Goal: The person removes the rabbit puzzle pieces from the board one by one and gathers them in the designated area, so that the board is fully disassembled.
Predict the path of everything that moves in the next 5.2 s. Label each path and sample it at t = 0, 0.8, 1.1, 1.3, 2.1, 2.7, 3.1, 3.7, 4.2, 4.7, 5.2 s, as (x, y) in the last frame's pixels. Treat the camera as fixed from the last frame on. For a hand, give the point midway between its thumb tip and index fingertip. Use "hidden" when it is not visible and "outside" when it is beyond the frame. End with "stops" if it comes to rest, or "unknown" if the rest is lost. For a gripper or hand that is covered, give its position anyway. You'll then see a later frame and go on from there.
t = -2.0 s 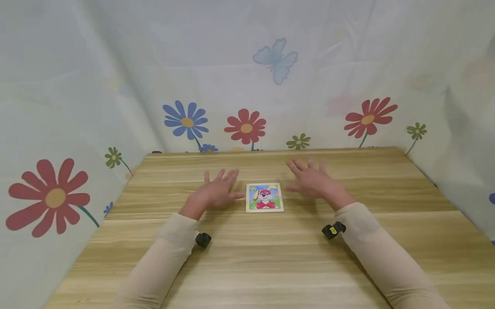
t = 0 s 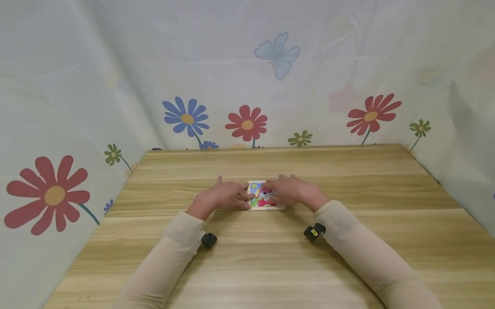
blue puzzle corner piece with green and yellow spot: (255, 186) (254, 188) (252, 187) (252, 186) (253, 186) (253, 184) (272, 180) (300, 177) stops
right hand: (259, 192) (251, 190) (250, 186) (251, 187) (249, 186) (250, 181) (266, 179) (295, 176) (292, 178) (291, 174) (257, 184)

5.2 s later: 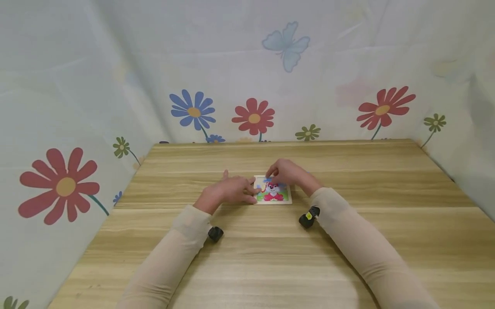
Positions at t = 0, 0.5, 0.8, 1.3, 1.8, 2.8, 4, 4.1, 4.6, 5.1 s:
blue puzzle edge piece with red rabbit head top: (269, 180) (269, 181) (269, 180) (269, 179) (271, 179) (307, 169) (317, 173) stops
right hand: (263, 179) (262, 181) (262, 181) (262, 181) (265, 179) (299, 168) (311, 172) (311, 172) (305, 167) (273, 178)

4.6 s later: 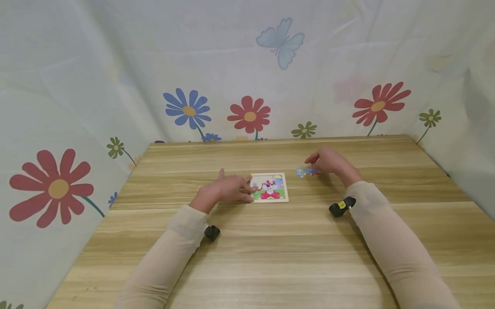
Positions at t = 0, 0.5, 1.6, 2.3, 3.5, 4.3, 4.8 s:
blue puzzle corner piece with yellow rabbit ear: (278, 179) (278, 179) (277, 177) (288, 170) (327, 171) stops
right hand: (302, 165) (270, 176) (268, 178) (280, 169) (319, 169) (319, 167) (270, 175)

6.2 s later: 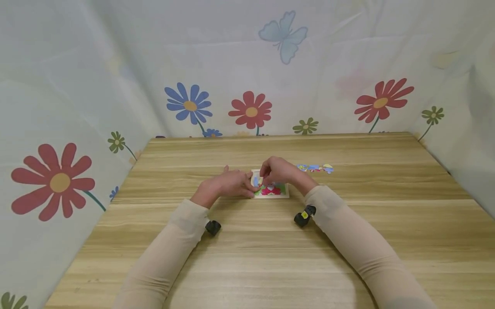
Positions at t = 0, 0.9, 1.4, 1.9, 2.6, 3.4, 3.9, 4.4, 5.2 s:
light blue puzzle edge piece with drooping ear: (258, 181) (278, 171) (302, 175) (303, 178) (303, 177) hidden hidden hidden hidden
rabbit face puzzle piece: (270, 185) (270, 185) (270, 185) (270, 185) (270, 185) (270, 185) (270, 180) (270, 178) (302, 171)
right hand: (259, 180) (275, 166) (298, 173) (300, 178) (301, 175) (265, 178) (265, 180) (264, 178) (296, 166)

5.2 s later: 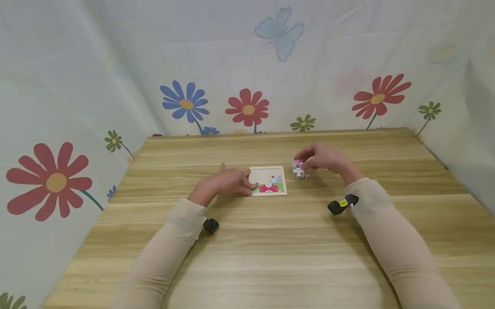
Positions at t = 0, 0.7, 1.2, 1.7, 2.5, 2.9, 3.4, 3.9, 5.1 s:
rabbit face puzzle piece: (299, 168) (315, 174) (313, 174) (313, 174) hidden hidden hidden hidden (313, 173)
pale blue and lilac puzzle edge piece: (277, 179) (277, 179) (277, 179) (277, 179) (277, 179) (274, 178) (273, 178) (275, 179) (311, 174)
right hand: (292, 164) (308, 172) (307, 172) (306, 170) (267, 175) (267, 178) (267, 178) (270, 176) (304, 170)

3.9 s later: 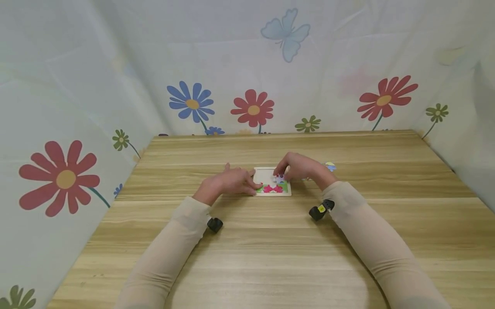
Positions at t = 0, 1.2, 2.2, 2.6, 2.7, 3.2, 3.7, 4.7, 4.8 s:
pale blue and lilac puzzle edge piece: (279, 179) (316, 175) (334, 176) stops
right hand: (274, 176) (309, 171) (326, 174) (324, 175) (324, 175) (315, 170) (267, 181) (258, 185) (257, 185)

